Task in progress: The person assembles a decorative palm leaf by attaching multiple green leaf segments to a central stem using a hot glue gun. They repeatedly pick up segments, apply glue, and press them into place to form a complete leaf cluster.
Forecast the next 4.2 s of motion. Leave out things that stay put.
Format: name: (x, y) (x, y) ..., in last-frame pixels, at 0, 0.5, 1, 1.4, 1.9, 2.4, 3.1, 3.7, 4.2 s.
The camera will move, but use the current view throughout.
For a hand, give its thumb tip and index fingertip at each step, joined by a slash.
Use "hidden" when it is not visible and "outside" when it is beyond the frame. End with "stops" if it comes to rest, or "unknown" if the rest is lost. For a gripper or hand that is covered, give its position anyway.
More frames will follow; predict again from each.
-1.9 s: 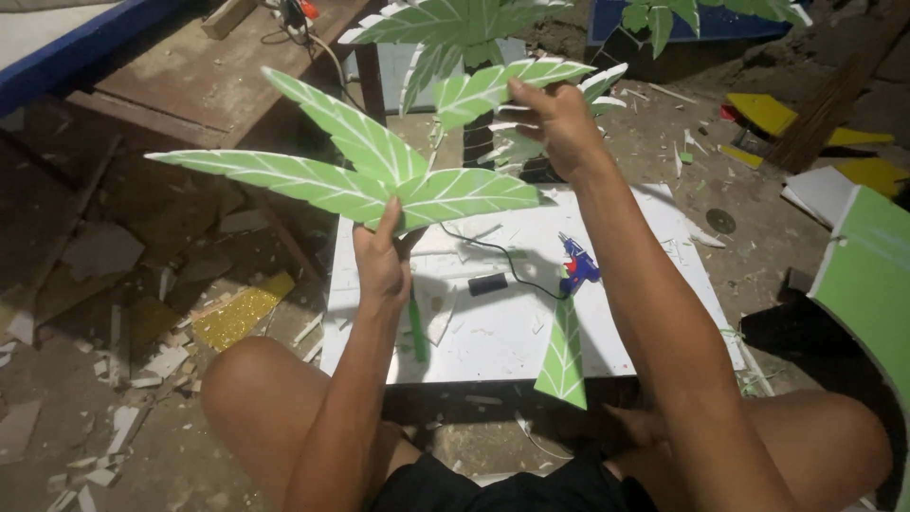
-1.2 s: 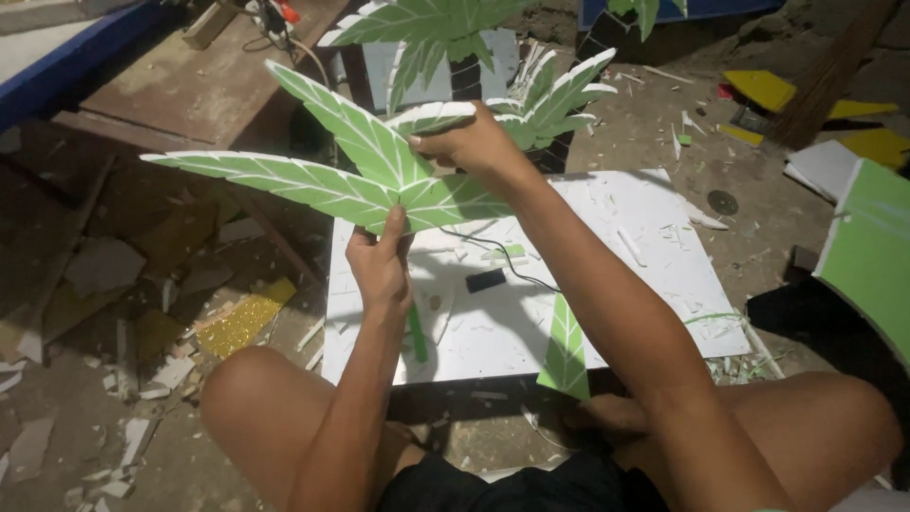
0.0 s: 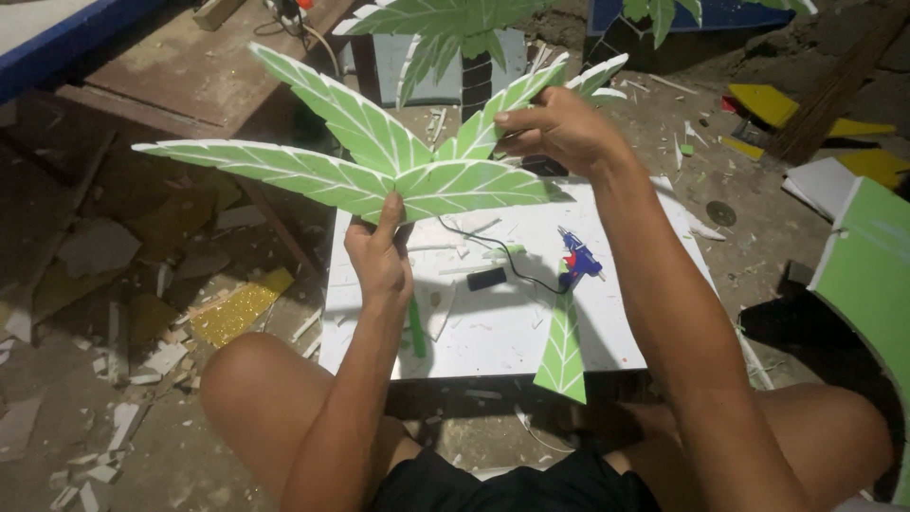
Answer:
small green foam leaf segment: (493, 114) (491, 108) (494, 93) (482, 110) (482, 112) (482, 111) (480, 109) (520, 94) (483, 91)
right hand: (501, 120)/(506, 119) (503, 102)/(508, 103) (514, 80)/(518, 82) (479, 124)/(480, 123) (481, 128)/(482, 128) (484, 125)/(481, 121) (483, 113)/(486, 115) (540, 84)/(537, 80) (502, 79)/(495, 62)

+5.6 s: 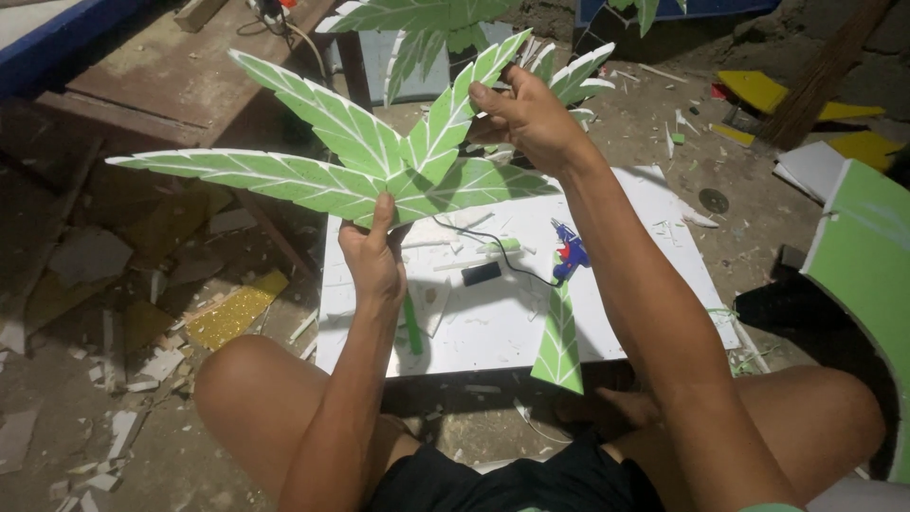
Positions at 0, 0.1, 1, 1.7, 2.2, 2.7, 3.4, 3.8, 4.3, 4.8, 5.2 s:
three-leaf green foam cluster: (364, 176) (365, 177) (362, 176) (358, 178) (359, 187) stops
small green foam leaf segment: (455, 111) (456, 113) (463, 120) (461, 133) (453, 141) (443, 145) (452, 148) (497, 112) (468, 133) (460, 131) (460, 125)
left hand: (386, 203)/(386, 194) (387, 203)/(387, 193) (382, 203)/(381, 192) (372, 206)/(379, 190) (406, 210)/(385, 195) (400, 205)/(367, 191) (404, 208)/(371, 192) (397, 208)/(367, 194) (402, 206)/(374, 192) stops
right hand: (474, 91)/(471, 88) (475, 93)/(472, 88) (475, 108)/(480, 109) (477, 120)/(474, 113) (467, 129)/(472, 123) (458, 131)/(464, 118) (453, 163)/(462, 145) (487, 119)/(499, 113) (464, 153)/(471, 136) (456, 156)/(459, 138) (456, 146)/(462, 127)

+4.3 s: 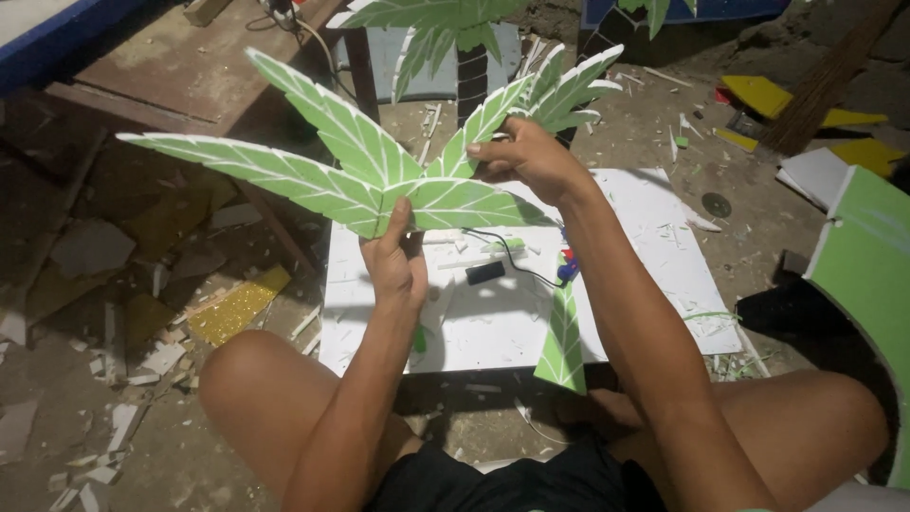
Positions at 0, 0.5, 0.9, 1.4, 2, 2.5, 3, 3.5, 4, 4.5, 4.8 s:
three-leaf green foam cluster: (361, 183) (361, 183) (359, 181) (360, 179) (367, 176) (344, 180) (346, 181) (349, 185) (346, 186) (337, 180) (322, 178)
small green foam leaf segment: (476, 131) (468, 129) (468, 123) (473, 124) (478, 119) (551, 172) (547, 286) stops
green craft knife: (419, 340) (419, 340) (419, 340) (419, 340) (419, 340) (419, 340) (419, 340) (459, 271) (444, 314) (573, 213) (605, 228)
left hand: (408, 203)/(380, 188) (406, 206)/(384, 191) (405, 204)/(381, 188) (393, 203)/(384, 187) (406, 205)/(390, 188) (377, 200)/(364, 189) (375, 195)/(358, 194) (374, 204)/(360, 200) (372, 202)/(356, 194) (369, 192)/(351, 182) (354, 196)/(336, 185)
right hand: (471, 151)/(478, 135) (463, 153)/(466, 136) (463, 144)/(469, 125) (465, 151)/(467, 132) (483, 134)/(483, 112) (547, 176)/(552, 185) (521, 254)/(522, 241) (412, 312)/(429, 303) (417, 295)/(429, 306) (532, 236)/(536, 222) (568, 256)/(566, 251)

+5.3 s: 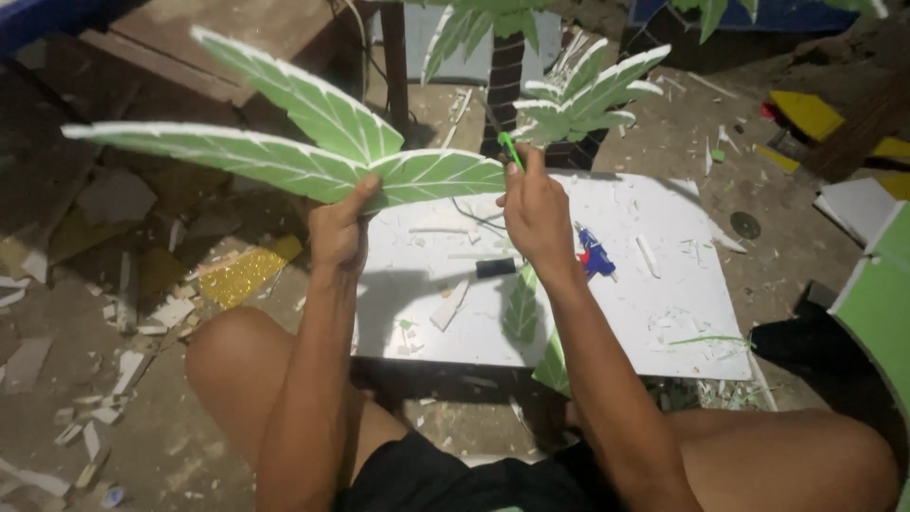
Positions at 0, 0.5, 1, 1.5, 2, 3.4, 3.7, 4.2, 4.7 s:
three-leaf green foam cluster: (346, 164) (366, 167) (370, 167) (368, 166) (376, 165) (394, 174) (396, 177) (370, 162) (353, 153)
green craft knife: (508, 145) (447, 152) (438, 159) (429, 157) (435, 163) (457, 184) (482, 167) (550, 214) (467, 277)
left hand: (377, 182)/(359, 170) (402, 184)/(377, 169) (401, 189)/(378, 176) (403, 182)/(381, 171) (412, 184)/(380, 180) (429, 191)/(400, 178) (421, 200)/(406, 188) (392, 182)/(376, 181) (363, 175)/(366, 182)
right hand: (515, 170)/(513, 152) (463, 184)/(454, 149) (457, 190)/(443, 160) (452, 183)/(438, 157) (460, 186)/(447, 170) (483, 183)/(472, 184) (512, 166)/(500, 165) (557, 231)/(557, 224) (610, 251)/(617, 265)

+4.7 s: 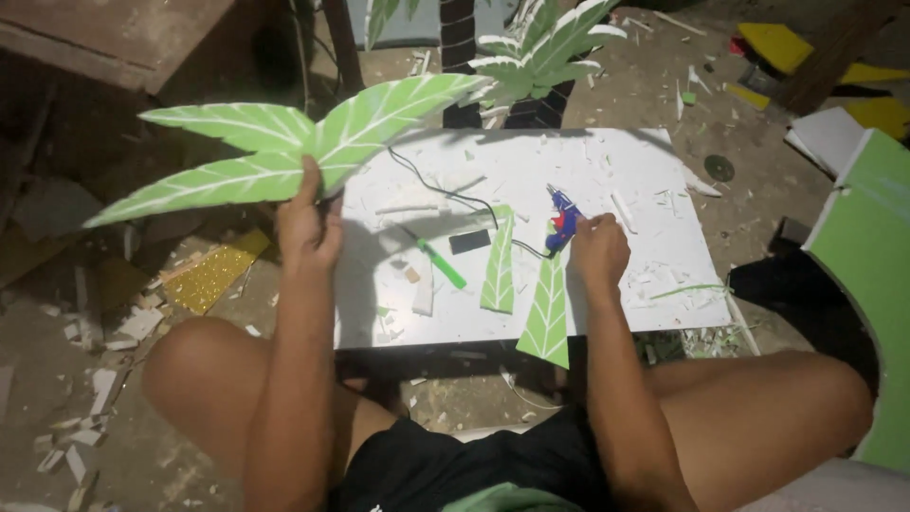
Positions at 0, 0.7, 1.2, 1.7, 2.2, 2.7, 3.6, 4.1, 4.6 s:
three-leaf green foam cluster: (296, 146) (327, 153) (335, 156) (344, 158) (346, 160) (349, 156) (351, 150) (350, 156) (344, 156)
blue hot glue gun: (563, 223) (599, 190) (385, 150) (374, 144) (372, 146) (372, 152) (392, 149) (375, 146) (381, 136)
left hand: (309, 169)/(316, 176) (361, 178)/(346, 175) (372, 176)/(345, 166) (381, 178)/(358, 163) (381, 181)/(353, 161) (377, 180)/(348, 158) (385, 178)/(357, 159) stops
right hand: (580, 222)/(589, 235) (602, 192)/(629, 188) (416, 162)/(437, 184) (406, 152)/(431, 166) (400, 153)/(426, 159) (398, 160)/(428, 159) (413, 151)/(434, 158) (387, 153)/(415, 154) (389, 145)/(413, 147)

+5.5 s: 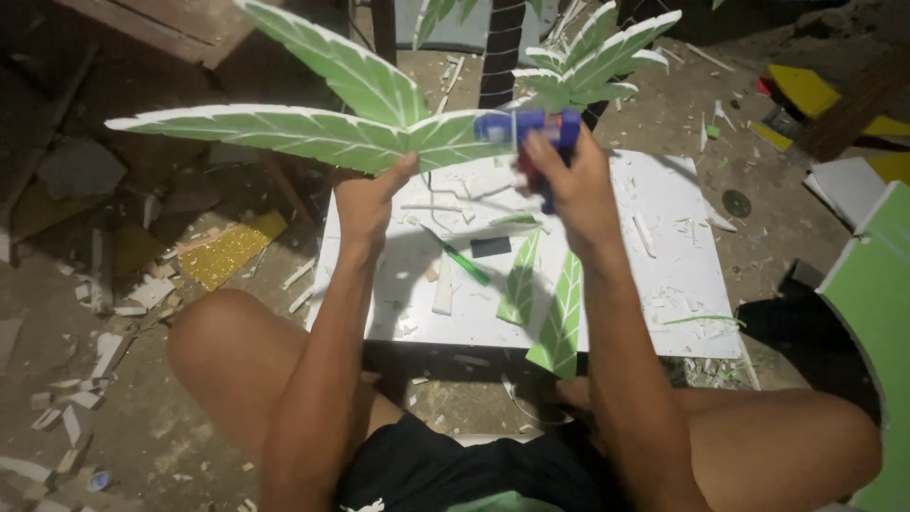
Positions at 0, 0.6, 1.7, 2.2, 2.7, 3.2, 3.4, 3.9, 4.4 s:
three-leaf green foam cluster: (387, 129) (395, 135) (459, 172) (433, 170) (427, 168) (415, 163) (410, 162) (394, 142) (421, 146)
blue hot glue gun: (533, 135) hidden (526, 277) stops
left hand: (412, 172)/(388, 157) (423, 168)/(393, 150) (477, 198)/(454, 179) (445, 185)/(441, 177) (440, 180)/(442, 190) (434, 179)/(420, 173) (430, 173)/(424, 184) (393, 159)/(399, 160) (424, 174)/(416, 157)
right hand: (521, 138)/(532, 138) (453, 163)/(421, 131) (498, 174)/(515, 131) (480, 173)/(500, 128) (482, 111)/(484, 63) (472, 168)/(458, 149) (469, 162)/(451, 140) (545, 203)/(538, 220) (427, 214)/(433, 215)

